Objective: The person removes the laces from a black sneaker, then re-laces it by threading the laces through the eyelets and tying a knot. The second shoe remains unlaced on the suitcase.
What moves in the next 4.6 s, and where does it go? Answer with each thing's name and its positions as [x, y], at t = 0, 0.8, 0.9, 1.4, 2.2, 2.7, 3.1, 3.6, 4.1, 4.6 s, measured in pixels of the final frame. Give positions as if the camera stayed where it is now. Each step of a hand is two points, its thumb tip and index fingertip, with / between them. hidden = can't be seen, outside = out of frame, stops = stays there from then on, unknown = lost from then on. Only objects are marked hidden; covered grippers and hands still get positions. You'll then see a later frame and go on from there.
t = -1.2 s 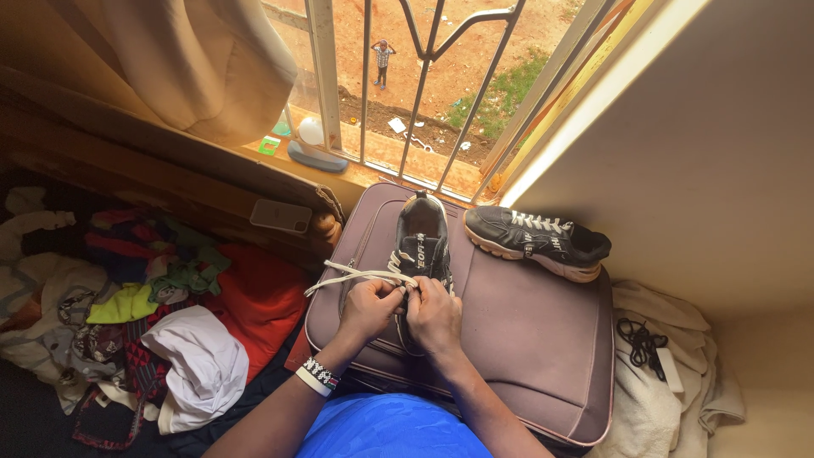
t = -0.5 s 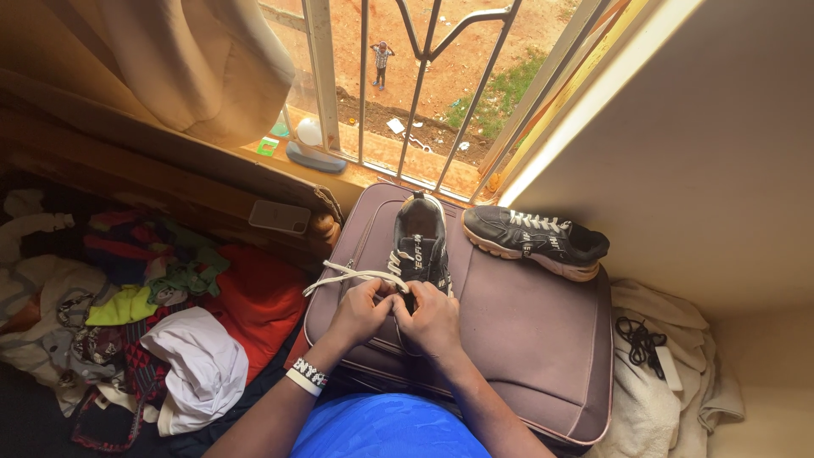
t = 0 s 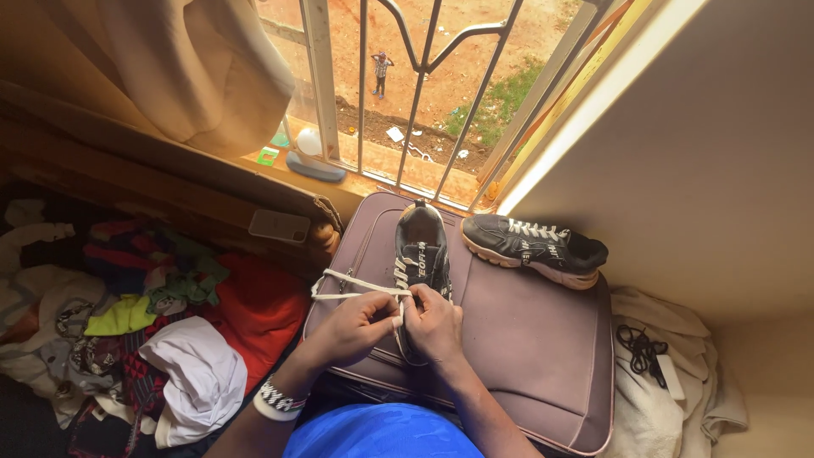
white shoelace: [371, 288] [383, 304] [389, 301] [391, 299] [377, 306] [392, 307] [385, 310] [379, 296] stops
left hand: [401, 321]/[397, 325] [370, 294]/[364, 279] [387, 312]/[380, 278] [388, 324]/[380, 321] [367, 301]/[353, 279] [393, 315]/[390, 315] [381, 316]/[367, 323] [380, 318]/[376, 295] [374, 291]/[376, 290] [398, 315]/[393, 292]
right hand: [407, 296]/[409, 293] [411, 297]/[413, 297] [410, 296]/[414, 296] [411, 291]/[412, 294] [401, 303]/[407, 299] [405, 304]/[410, 298] [404, 304]/[408, 295] [405, 300]/[410, 300] [415, 299]/[416, 289] [423, 325]/[423, 311]

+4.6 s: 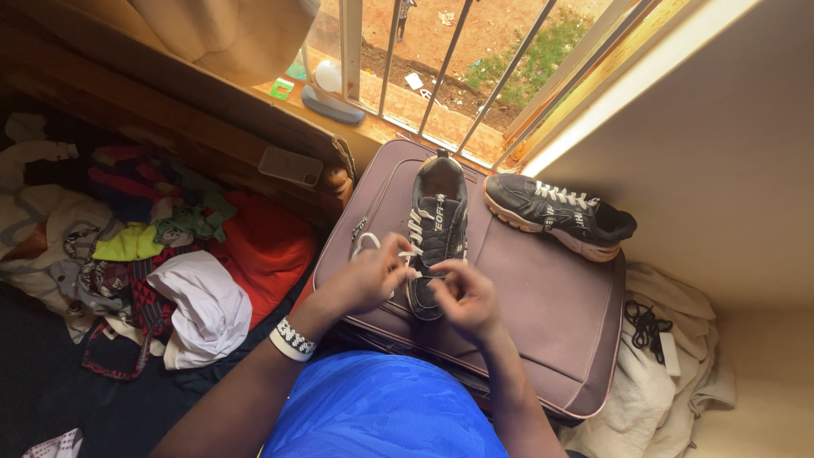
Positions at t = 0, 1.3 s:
left hand: [410, 273]/[407, 249] [381, 242]/[380, 251]

